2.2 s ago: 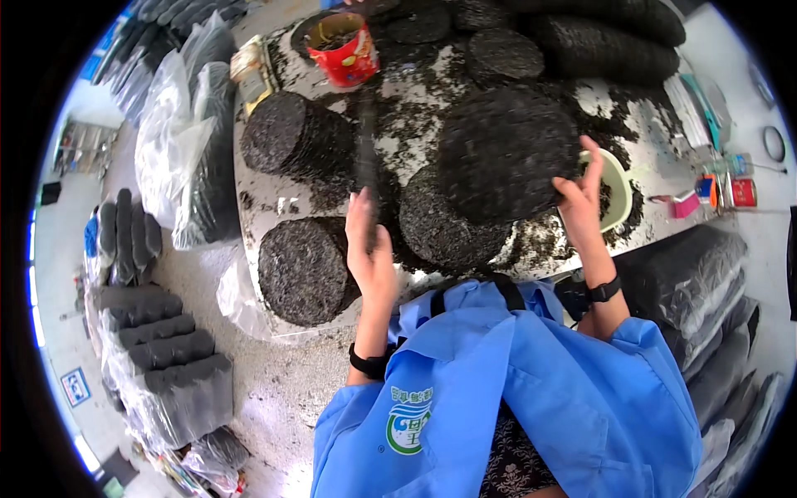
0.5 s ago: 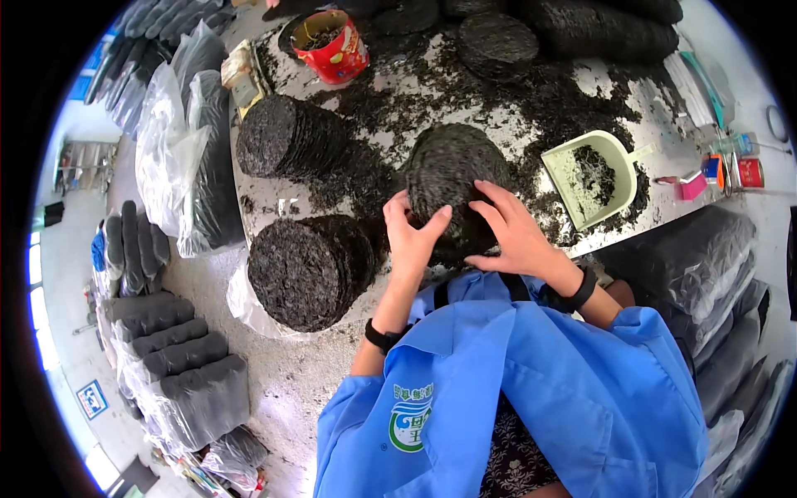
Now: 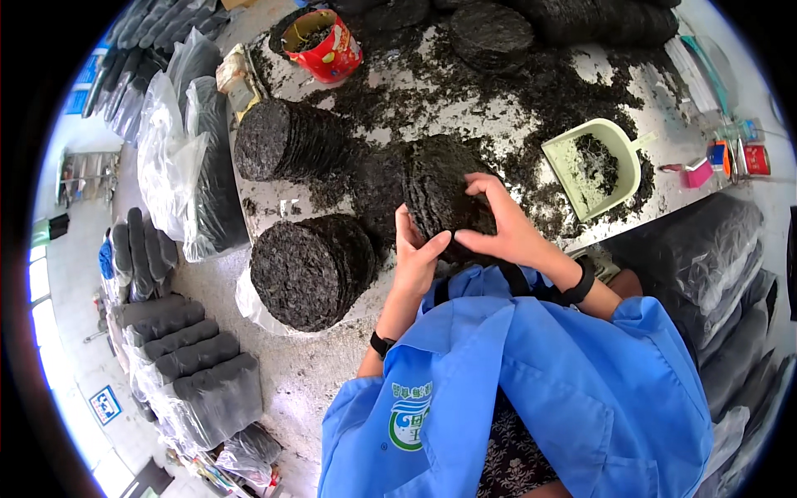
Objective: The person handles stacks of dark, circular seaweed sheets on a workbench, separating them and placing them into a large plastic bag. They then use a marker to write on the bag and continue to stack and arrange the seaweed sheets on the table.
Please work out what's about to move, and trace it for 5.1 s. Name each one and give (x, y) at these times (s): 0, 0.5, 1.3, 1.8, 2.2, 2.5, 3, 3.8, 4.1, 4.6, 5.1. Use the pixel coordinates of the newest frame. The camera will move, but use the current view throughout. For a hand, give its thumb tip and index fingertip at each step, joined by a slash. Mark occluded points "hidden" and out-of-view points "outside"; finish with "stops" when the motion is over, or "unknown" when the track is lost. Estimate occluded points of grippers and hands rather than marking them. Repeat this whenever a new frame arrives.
bunch of round seaweed sheets: (443, 193) (527, 140) (509, 128) (535, 120) (443, 206) (453, 212) (456, 221) (460, 222) (478, 221) (478, 232) (417, 217)
left hand: (447, 230)/(422, 198) (372, 250)/(381, 215) (392, 247)/(379, 205) (381, 248)/(383, 205) (410, 242)/(397, 210) (437, 258)/(409, 213) (443, 268)/(417, 214) (425, 277)/(407, 224) (426, 284)/(415, 229) (428, 287)/(419, 233) (385, 262)/(381, 222)
right hand: (458, 237)/(471, 190) (578, 139)/(586, 120) (559, 145)/(545, 134) (593, 147)/(587, 136) (496, 202)/(494, 196) (486, 188)/(487, 178) (494, 183)/(496, 177) (540, 170)/(536, 166) (524, 186)/(521, 176) (523, 193)/(532, 191) (592, 151)/(593, 163)

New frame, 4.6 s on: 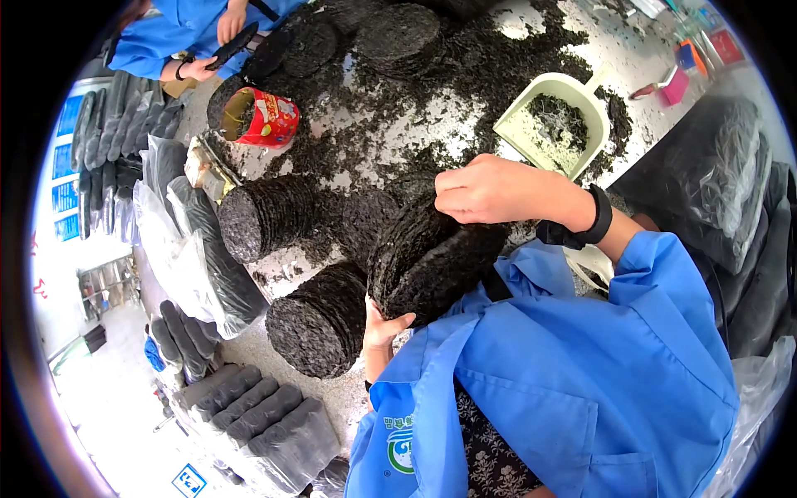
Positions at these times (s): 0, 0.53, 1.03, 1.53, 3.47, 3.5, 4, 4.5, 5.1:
bunch of round seaweed sheets: (433, 259) (387, 254) (412, 226) (390, 233) (448, 170) (449, 170) (379, 224) (385, 222) (441, 145)
left hand: (411, 318)/(391, 270) (369, 306)/(357, 270) (360, 287)/(367, 258) (390, 267)/(359, 246) (348, 290)/(352, 262) (347, 291)/(352, 263) (384, 264)/(357, 242) (392, 271)/(365, 240) (341, 286)/(318, 274)
right hand: (456, 211)/(464, 207) (543, 116)/(550, 127) (450, 179)/(460, 142) (414, 276)/(401, 235) (493, 159)/(483, 135) (496, 158)/(487, 134) (433, 226)/(403, 192) (414, 245)/(403, 214) (488, 150)/(500, 111)

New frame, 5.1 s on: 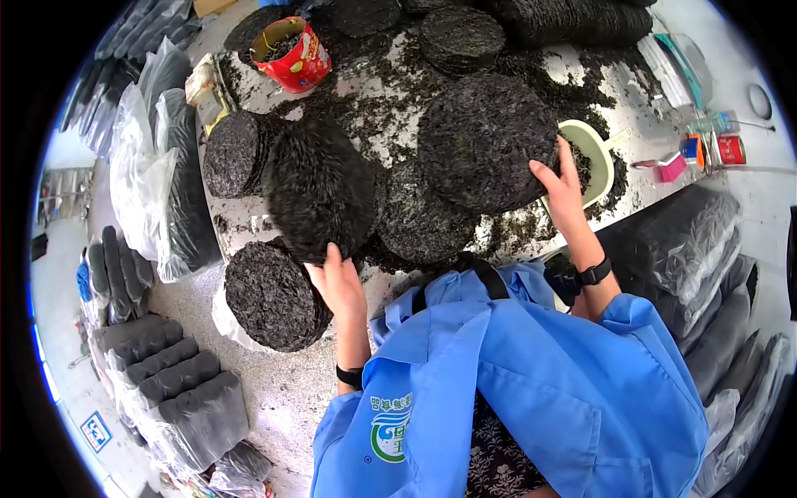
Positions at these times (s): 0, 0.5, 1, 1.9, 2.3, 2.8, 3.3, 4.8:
bunch of round seaweed sheets: (487, 142) (415, 206) (267, 295) hidden hidden hidden hidden hidden
bunch of round seaweed sheets: hidden hidden hidden (441, 131) (540, 138) (417, 197) (498, 155) (505, 157)
left hand: (338, 246)/(314, 225) (388, 239)/(341, 209) (253, 332)/(230, 333) (402, 233)/(367, 231) (408, 220)/(372, 214) (419, 222)/(387, 198) (342, 257)/(346, 223) (342, 251)/(351, 222)
right hand: (533, 161)/(547, 134) (499, 209)/(495, 144) (424, 241)/(415, 207) (493, 127)/(505, 107) (572, 154)/(576, 137) (422, 255)/(427, 190) (543, 167)/(554, 130) (550, 177)/(553, 138)

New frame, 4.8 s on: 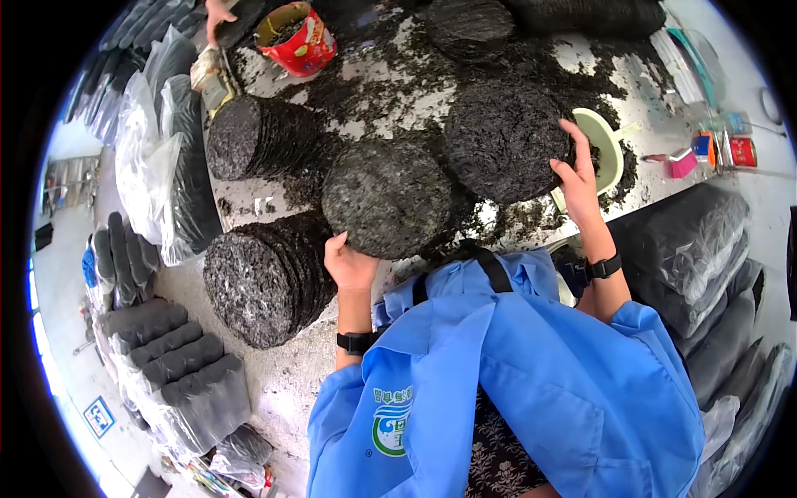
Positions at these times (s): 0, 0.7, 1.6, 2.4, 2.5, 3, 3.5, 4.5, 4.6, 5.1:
tall stack of round seaweed sheets: (270, 279) (270, 279) (270, 279) (270, 279) (269, 280) (265, 286) (269, 298) (305, 270) (305, 273) (309, 265)
bunch of round seaweed sheets: (508, 141) (477, 141) (490, 124) (316, 197) (223, 251) hidden hidden hidden hidden hidden
left hand: (340, 234)/(351, 205) (355, 218)/(366, 193) (374, 205)/(366, 184) (352, 257)/(357, 235) (273, 299)/(253, 287) (262, 332)/(241, 317) (231, 352)/(229, 335) (244, 293)/(267, 280) (245, 299)/(264, 283) (273, 309)/(267, 297)
right hand: (555, 163)/(558, 123) (509, 160)/(510, 126) (510, 152)/(518, 128) (432, 163)/(413, 141) (415, 220)/(405, 202) (350, 237)/(352, 229) (349, 207)/(334, 224) (388, 194)/(391, 201) (395, 200)/(396, 201) (407, 217)/(420, 199)

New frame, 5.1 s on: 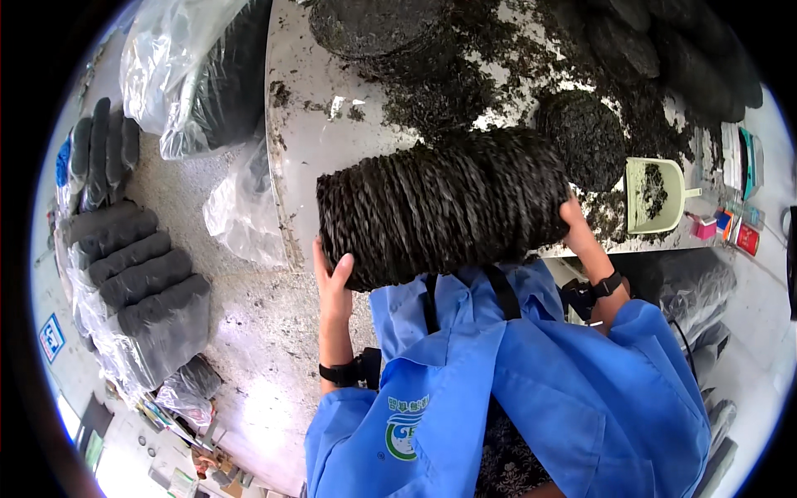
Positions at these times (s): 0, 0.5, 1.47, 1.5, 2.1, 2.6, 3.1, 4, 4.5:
tall stack of round seaweed sheets: (442, 209) (403, 172) (287, 137) stops
medium stack of round seaweed sheets: (380, 27) (380, 27) (380, 27) (380, 16) (405, 17) (371, 13) (380, 16) stops
low pile of round seaweed sheets: (583, 139) (583, 139) (583, 139) (583, 139) (583, 139) (583, 139) (602, 144) (628, 185) (628, 185)
left hand: (353, 251)/(327, 228) (326, 231)/(337, 209) (373, 208)/(369, 200) (381, 210)/(376, 201) (408, 225)/(407, 219) (401, 223)/(400, 213) (537, 145)/(510, 121) (558, 172)/(532, 142) (614, 17)/(598, 0)
right hand: (557, 198)/(549, 178) (507, 321)/(473, 185) (404, 82)/(411, 42) (406, 75)/(407, 35) (423, 41)/(414, 3) (441, 87)/(437, 45) (640, 232)/(638, 239) (664, 136)/(661, 131) (639, 58)/(630, 52)

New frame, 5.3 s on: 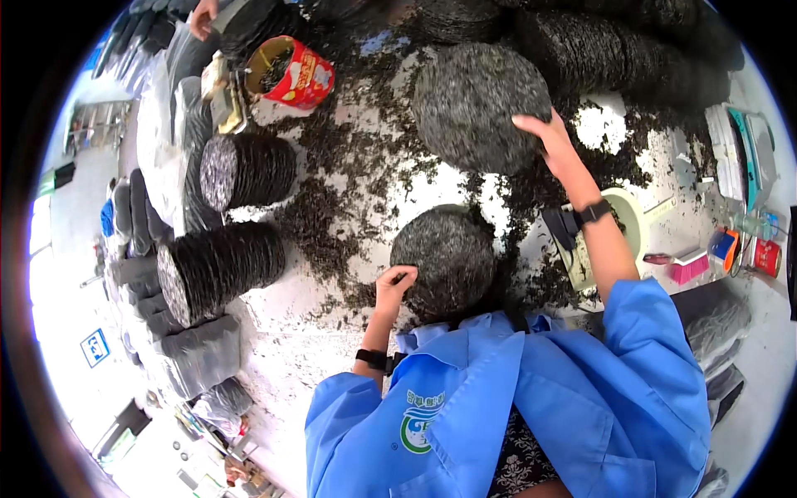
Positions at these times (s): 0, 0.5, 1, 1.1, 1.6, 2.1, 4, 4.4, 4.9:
short stack of round seaweed sheets: (482, 107) (435, 283) (430, 273) (430, 273) (430, 273) (430, 273) (427, 277) (435, 283) (437, 276)
left hand: (414, 273)/(414, 269) (369, 352)/(361, 337) (339, 376)/(334, 360) (334, 369)/(329, 354) (294, 244)/(286, 216) outside (397, 292)/(356, 261) (432, 305)/(431, 285) (435, 301)/(431, 282)
right hand: (514, 123)/(524, 102) (485, 354)/(477, 338) (536, 414)/(540, 410) (532, 411)/(536, 407) (530, 405)/(532, 402) (529, 404)/(529, 401) (460, 287)/(485, 256) (481, 276)/(483, 271) (488, 268)/(490, 268)

